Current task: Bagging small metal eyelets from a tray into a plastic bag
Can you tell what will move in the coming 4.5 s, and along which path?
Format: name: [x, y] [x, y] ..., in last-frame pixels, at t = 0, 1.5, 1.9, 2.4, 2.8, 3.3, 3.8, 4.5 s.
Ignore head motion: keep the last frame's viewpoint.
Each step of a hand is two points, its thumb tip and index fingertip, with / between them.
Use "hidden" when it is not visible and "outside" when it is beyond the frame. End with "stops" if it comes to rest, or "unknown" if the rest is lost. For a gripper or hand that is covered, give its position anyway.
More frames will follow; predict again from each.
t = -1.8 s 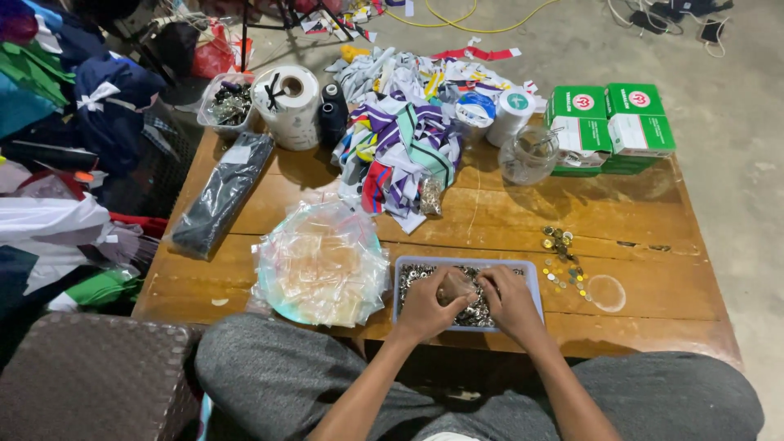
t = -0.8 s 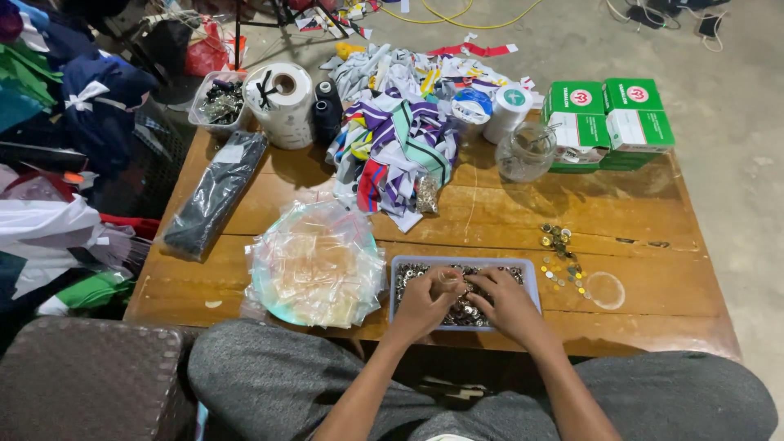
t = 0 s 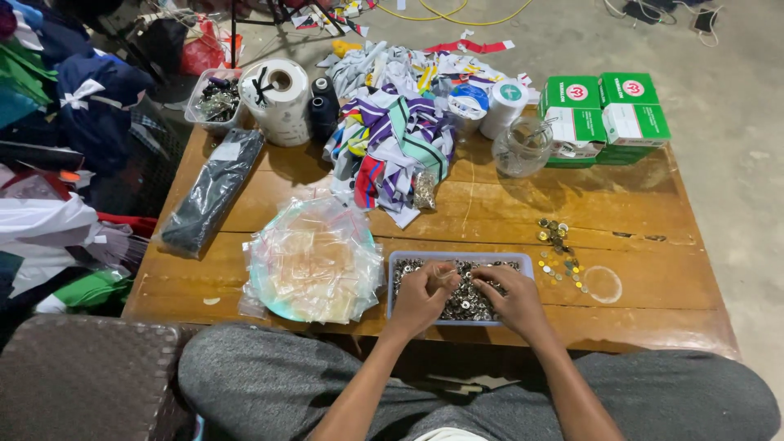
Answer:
left hand: [457, 281]/[455, 277] [454, 274]/[452, 270] [468, 293]/[459, 267] [458, 297]/[463, 276] [456, 294]/[460, 277] [458, 278]/[455, 275] [460, 278]/[456, 273] [455, 291]/[461, 278]
right hand: [476, 283]/[470, 274] [466, 294]/[463, 282] [475, 282]/[476, 273] [469, 285]/[464, 272] [482, 269]/[475, 258] [469, 290]/[466, 282] [482, 292]/[467, 274] [484, 276]/[482, 264]

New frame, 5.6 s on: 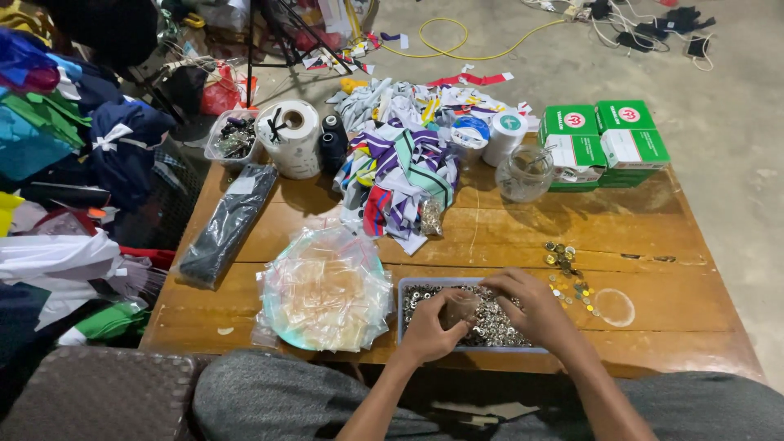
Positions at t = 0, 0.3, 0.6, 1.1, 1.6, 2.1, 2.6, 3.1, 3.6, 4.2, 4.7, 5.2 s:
small clear plastic bag of eyelets: [458, 306] [459, 302] [457, 301] [453, 297] [453, 299] [444, 294] [440, 293] [431, 291] [431, 294] [423, 293] [426, 295] [433, 296]
left hand: [472, 321]/[471, 300] [476, 314]/[470, 292] [479, 309]/[464, 298] [471, 305]/[463, 297] [468, 301]/[463, 294] [463, 296]/[454, 290] [454, 295]/[452, 284] [451, 290]/[440, 282] [450, 291]/[442, 284] [444, 287]/[434, 281] [446, 290]/[436, 284] [451, 291]/[440, 284]
right hand: [495, 296]/[481, 284] [479, 329]/[468, 295] [472, 322]/[466, 305] [483, 312]/[467, 297] [487, 311]/[471, 296] [483, 314]/[475, 302] [501, 308]/[481, 292] [469, 305]/[466, 293] [469, 301]/[470, 294] [454, 305]/[449, 295] [472, 304]/[473, 296] [456, 301]/[457, 293]

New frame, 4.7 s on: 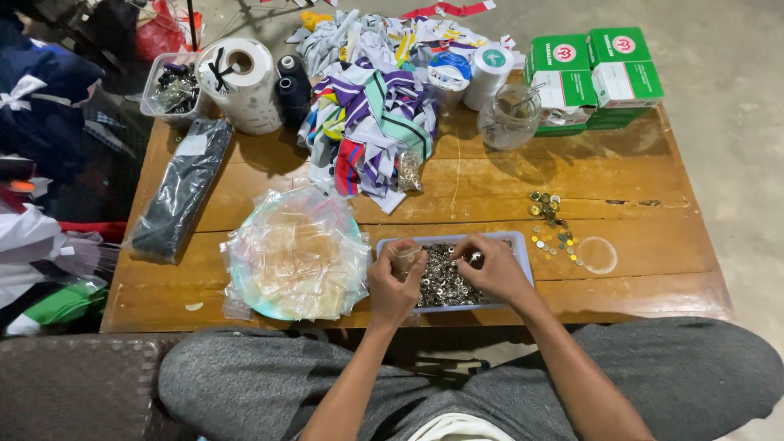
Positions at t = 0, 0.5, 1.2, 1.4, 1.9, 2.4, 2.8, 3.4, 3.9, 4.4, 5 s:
small clear plastic bag of eyelets: [404, 261] [412, 262] [433, 269] [426, 264] [419, 263] [429, 258] [424, 259] [425, 259] [425, 260] [441, 266] [402, 259]
left hand: [425, 255]/[415, 249] [431, 256]/[419, 248] [453, 277]/[446, 263] [439, 261]/[439, 264] [429, 253]/[436, 258] [447, 271]/[433, 249] [443, 264]/[432, 244] [445, 264]/[435, 248] [443, 263]/[435, 250] [453, 280]/[451, 259] [416, 254]/[416, 241]
right hand: [454, 264]/[454, 256] [437, 263]/[439, 254] [462, 256]/[456, 244] [453, 273]/[450, 252] [460, 272]/[450, 261] [466, 273]/[453, 256] [468, 274]/[457, 261] [459, 280]/[453, 273] [459, 263]/[453, 251] [452, 250]/[452, 236] [444, 247]/[438, 241]

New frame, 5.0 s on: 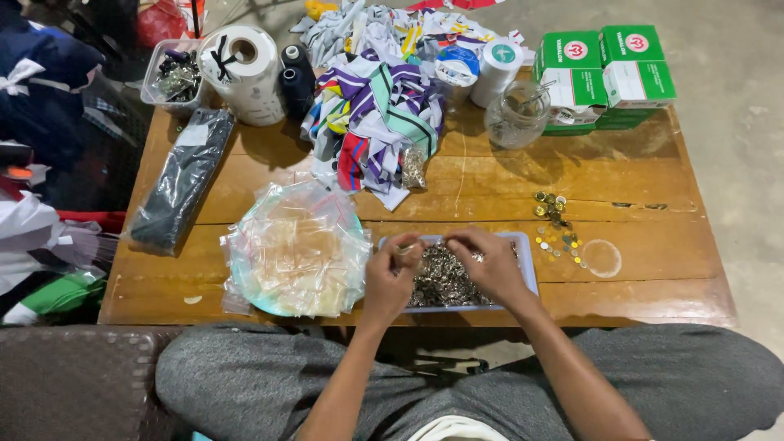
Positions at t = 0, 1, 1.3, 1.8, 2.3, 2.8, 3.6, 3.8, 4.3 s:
small clear plastic bag of eyelets: [405, 256] [417, 257] [424, 258] [431, 260] [445, 271] [439, 271] [418, 252] [430, 253] [448, 273]
left hand: [421, 251]/[420, 238] [434, 255]/[429, 244] [441, 256]/[434, 246] [447, 265]/[441, 251] [452, 285]/[455, 266] [449, 284]/[454, 267] [427, 261]/[414, 258] [438, 260]/[429, 257] [449, 289]/[452, 266]
right hand: [449, 245]/[443, 238] [464, 265]/[455, 255] [466, 262]/[458, 251] [468, 255]/[460, 246] [458, 262]/[451, 255] [454, 277]/[448, 266] [447, 275]/[444, 266] [451, 263]/[449, 257] [456, 263]/[453, 256]

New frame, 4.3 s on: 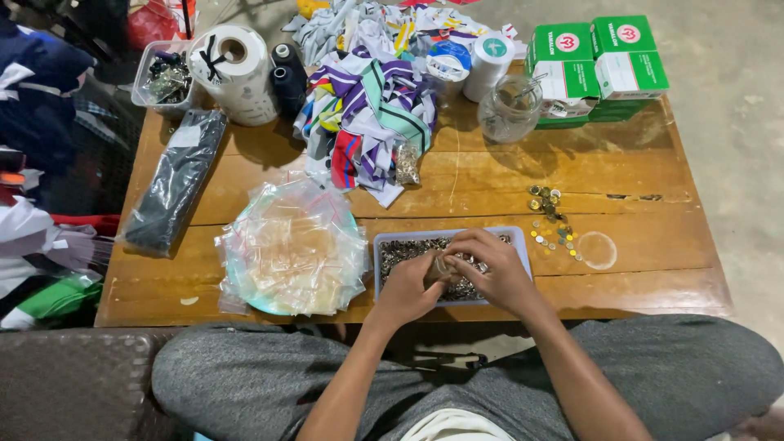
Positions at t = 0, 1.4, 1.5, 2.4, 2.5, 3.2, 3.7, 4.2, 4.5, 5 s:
small clear plastic bag of eyelets: [442, 269] [417, 249] [418, 249] [437, 265] [438, 265] [426, 252] [434, 265] [422, 257] [421, 258] [425, 263]
left hand: [443, 285]/[446, 263] [435, 260]/[427, 234] [435, 261]/[427, 236] [447, 280]/[444, 247] [448, 284]/[445, 248] [442, 263]/[432, 233] [449, 277]/[444, 255] [437, 256]/[435, 256] [438, 262]/[435, 259] [443, 263]/[440, 259]
right hand: [449, 259]/[446, 252] [473, 253]/[461, 241] [476, 256]/[462, 243] [461, 257]/[453, 252] [457, 260]/[445, 252] [481, 266]/[467, 259] [446, 260]/[438, 254] [476, 271]/[470, 260] [480, 262]/[468, 252] [470, 252]/[457, 242]

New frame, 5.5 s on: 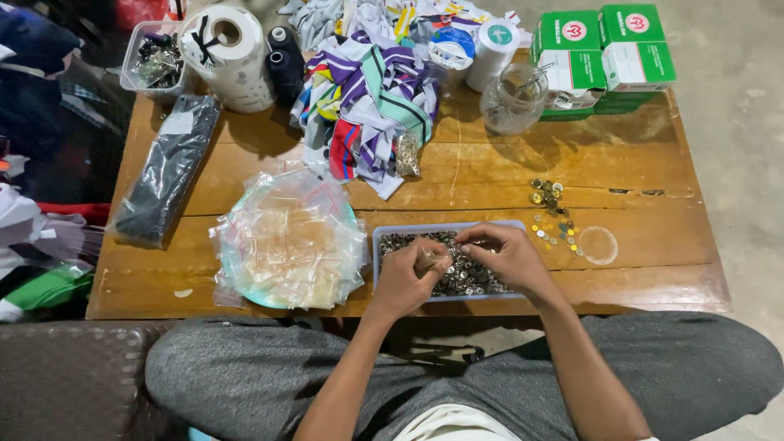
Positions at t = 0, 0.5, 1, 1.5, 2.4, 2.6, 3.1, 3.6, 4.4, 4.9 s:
small clear plastic bag of eyelets: [430, 260] [435, 259] [423, 254] [426, 258] [433, 260] [432, 262] [429, 259] [433, 258] [455, 247] [432, 241]
left hand: [447, 262]/[444, 253] [446, 276]/[446, 257] [435, 250]/[440, 249] [441, 256]/[441, 253] [453, 268]/[450, 255] [451, 267]/[450, 252] [450, 262]/[445, 249] [454, 264]/[447, 244] [440, 262]/[439, 227] [433, 257]/[432, 239]
right hand: [460, 252]/[456, 239] [460, 252]/[449, 244] [462, 266]/[456, 257] [463, 260]/[459, 247] [455, 265]/[453, 249] [452, 264]/[453, 254] [455, 254]/[454, 245] [453, 253]/[454, 247] [478, 246]/[474, 239] [479, 237]/[475, 219]

